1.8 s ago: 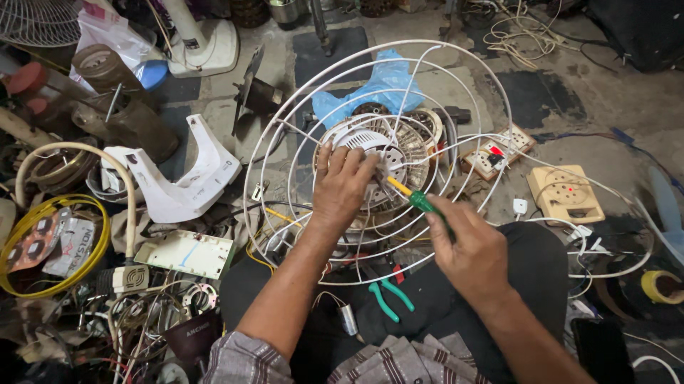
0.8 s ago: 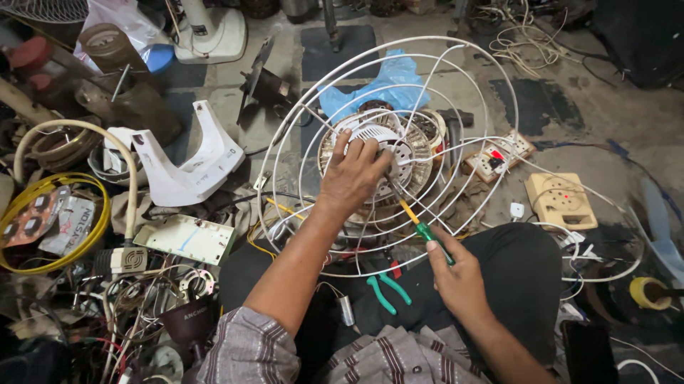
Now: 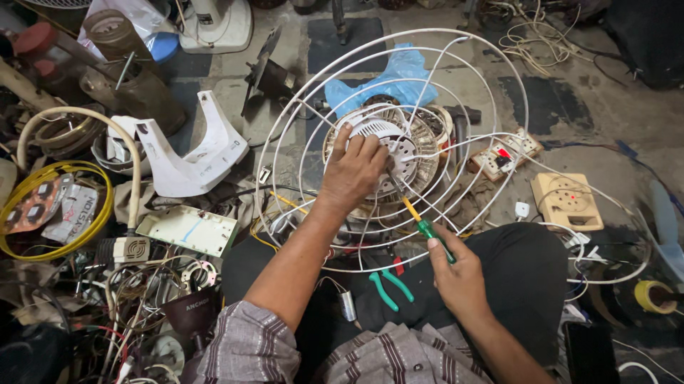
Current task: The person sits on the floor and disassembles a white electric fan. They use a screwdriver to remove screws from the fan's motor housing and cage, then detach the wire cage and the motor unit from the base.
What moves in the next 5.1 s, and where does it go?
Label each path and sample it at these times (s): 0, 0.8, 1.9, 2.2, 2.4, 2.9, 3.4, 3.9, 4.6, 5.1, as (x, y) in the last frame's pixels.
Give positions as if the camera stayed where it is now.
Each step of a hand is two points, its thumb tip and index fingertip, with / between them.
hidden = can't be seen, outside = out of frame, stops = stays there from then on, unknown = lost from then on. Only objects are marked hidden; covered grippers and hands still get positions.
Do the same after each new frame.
green and yellow screwdriver: (419, 221) (419, 208) (405, 207) (403, 210) (405, 215) (406, 216) (411, 218) (406, 212) (408, 215) (402, 215)
left hand: (384, 157)/(380, 152) (343, 187)/(345, 177) (368, 218)/(370, 203) (368, 218)/(370, 202) (368, 217)/(370, 201) (366, 219)/(370, 204) (368, 221)/(371, 204) (367, 221)/(369, 202) (366, 218)/(367, 203) (385, 180)/(391, 189)
right hand: (430, 243)/(429, 229) (435, 224)/(426, 214) (426, 222)/(428, 210) (427, 228)/(425, 207) (416, 229)/(413, 212) (423, 224)/(416, 228) (424, 226)/(422, 225) (425, 224)/(427, 203) (417, 219)/(418, 216) (412, 225)/(414, 218)

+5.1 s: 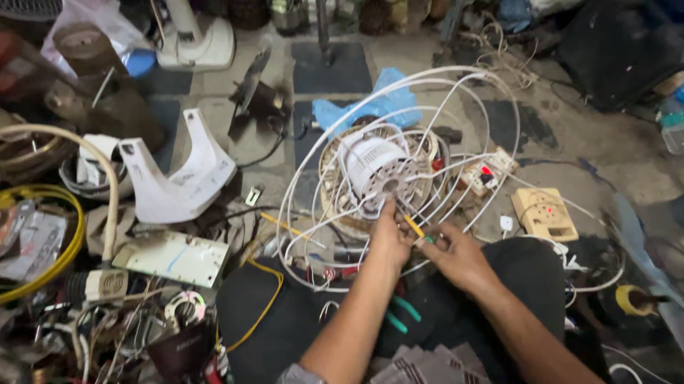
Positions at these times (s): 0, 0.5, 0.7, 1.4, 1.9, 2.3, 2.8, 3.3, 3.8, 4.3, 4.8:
green and yellow screwdriver: (420, 233) (423, 241) (427, 245) (432, 247) (430, 273) (419, 324) stops
left hand: (391, 199)/(396, 208) (392, 205)/(404, 206) (393, 205)/(403, 207) (393, 200)/(404, 200) (393, 204)/(402, 205) (393, 201)/(401, 200) (391, 201)/(402, 198) (391, 199)/(402, 198) (289, 249)/(289, 275) (297, 184)/(299, 188) (261, 156)/(264, 142)
right hand: (427, 243)/(425, 236) (426, 242)/(423, 241) (423, 233)/(418, 241) (413, 221)/(413, 220) (418, 242)/(420, 239) (428, 307)/(424, 300) (422, 306)/(421, 299) (424, 307)/(422, 301) (444, 216)/(446, 200) (406, 211)/(408, 185) (401, 202)/(408, 186)

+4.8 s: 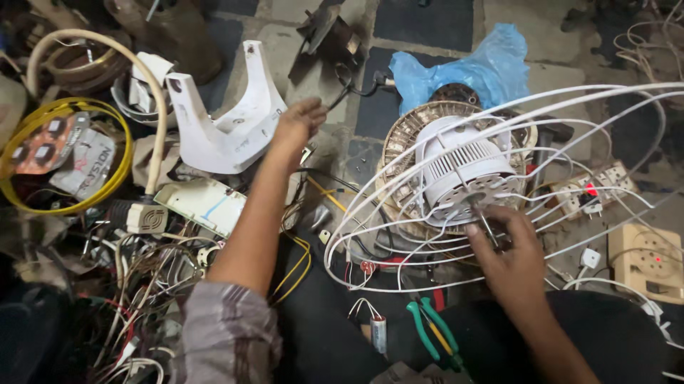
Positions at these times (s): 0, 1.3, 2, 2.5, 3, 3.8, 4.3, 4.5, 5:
white wire fan cage: (489, 194) (547, 301) (523, 244) (542, 275) (550, 283) (557, 336) (680, 233) outside outside
fan motor in white housing: (463, 169) (463, 169) (463, 169) (463, 169) (463, 169) (456, 193) (431, 168) (420, 149) (408, 143)
left hand: (314, 119)/(321, 101) (350, 275)/(362, 254) (358, 255)/(369, 240) (354, 291)/(359, 273) (360, 297)/(370, 279) (453, 241)/(448, 184) (427, 164)/(416, 142) (403, 136)/(398, 130) (389, 132)/(386, 127)
right hand: (472, 228)/(487, 210) (628, 284)/(678, 281) (651, 231)/(614, 226) outside/(632, 232) outside/(631, 231) outside outside outside outside

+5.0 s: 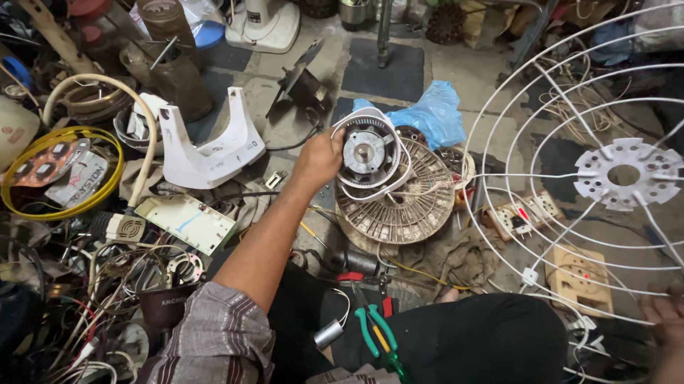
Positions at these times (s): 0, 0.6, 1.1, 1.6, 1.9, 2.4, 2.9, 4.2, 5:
white wire fan cage: (623, 175) (543, 109) (571, 54) (626, 54) (541, 105) (502, 120) (509, 113) stops
fan motor in white housing: (367, 151) (362, 163) (365, 164) (368, 166) (368, 164) (388, 177) (399, 177) (386, 176) (396, 158)
left hand: (340, 131)/(342, 130) (331, 148)/(332, 143) (334, 146)/(336, 135) (332, 144)/(332, 151) (338, 137)/(339, 142) (362, 144)/(358, 136) (377, 151)/(364, 131) (356, 140)/(367, 144) (363, 138)/(361, 134)
right hand: (650, 288)/(654, 270) (666, 201)/(636, 198) outside/(655, 147) (630, 134)/(616, 120) (554, 146)/(538, 136) (515, 152)/(501, 154) (411, 172)/(416, 159) (388, 190)/(407, 138) (392, 170)/(437, 120)

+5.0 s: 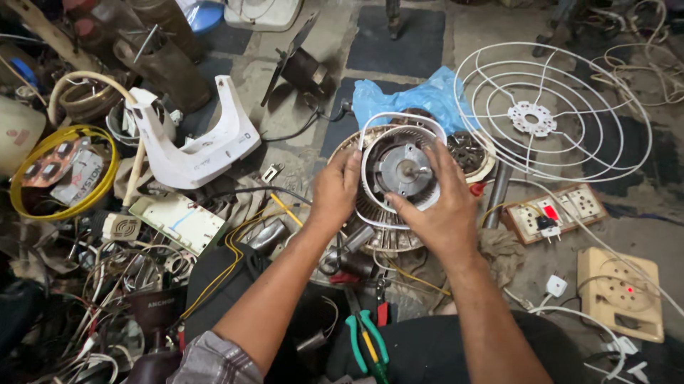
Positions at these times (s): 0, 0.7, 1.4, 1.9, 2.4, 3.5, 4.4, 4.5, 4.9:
fan motor in white housing: (402, 171) (402, 178) (393, 170) (384, 175) (385, 177) (403, 183) stops
left hand: (357, 155)/(358, 148) (353, 160)/(362, 152) (341, 159)/(352, 152) (335, 165)/(350, 169) (335, 170)/(349, 170) (354, 171)/(360, 160) stops
right hand: (389, 197)/(441, 137) (419, 200)/(442, 159) (441, 173)/(436, 162) (436, 174)/(429, 167) (436, 176)/(429, 165) (452, 177)/(443, 169) (456, 177)/(447, 166) (460, 175)/(438, 166) (448, 179)/(439, 171)

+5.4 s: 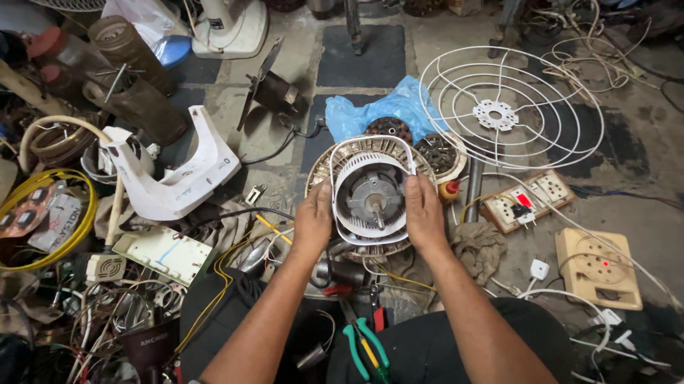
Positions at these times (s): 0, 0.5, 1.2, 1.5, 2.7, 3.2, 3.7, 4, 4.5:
fan motor in white housing: (372, 194) (373, 195) (403, 199) (405, 196) (375, 200) (391, 196) (388, 201) (371, 201) (369, 201)
left hand: (327, 186)/(333, 177) (328, 186)/(334, 180) (368, 194)/(368, 176) (372, 195)/(370, 173) (332, 201)/(346, 198) (343, 196)/(351, 185) (333, 199)/(335, 189) (344, 202)/(324, 184) (333, 197)/(325, 177)
right hand: (413, 181)/(411, 174) (413, 182)/(410, 174) (457, 180)/(420, 170) (454, 183)/(413, 173) (427, 188)/(417, 183) (442, 180)/(425, 179) (442, 186)/(429, 178) (438, 193)/(428, 186) (420, 202)/(421, 196)

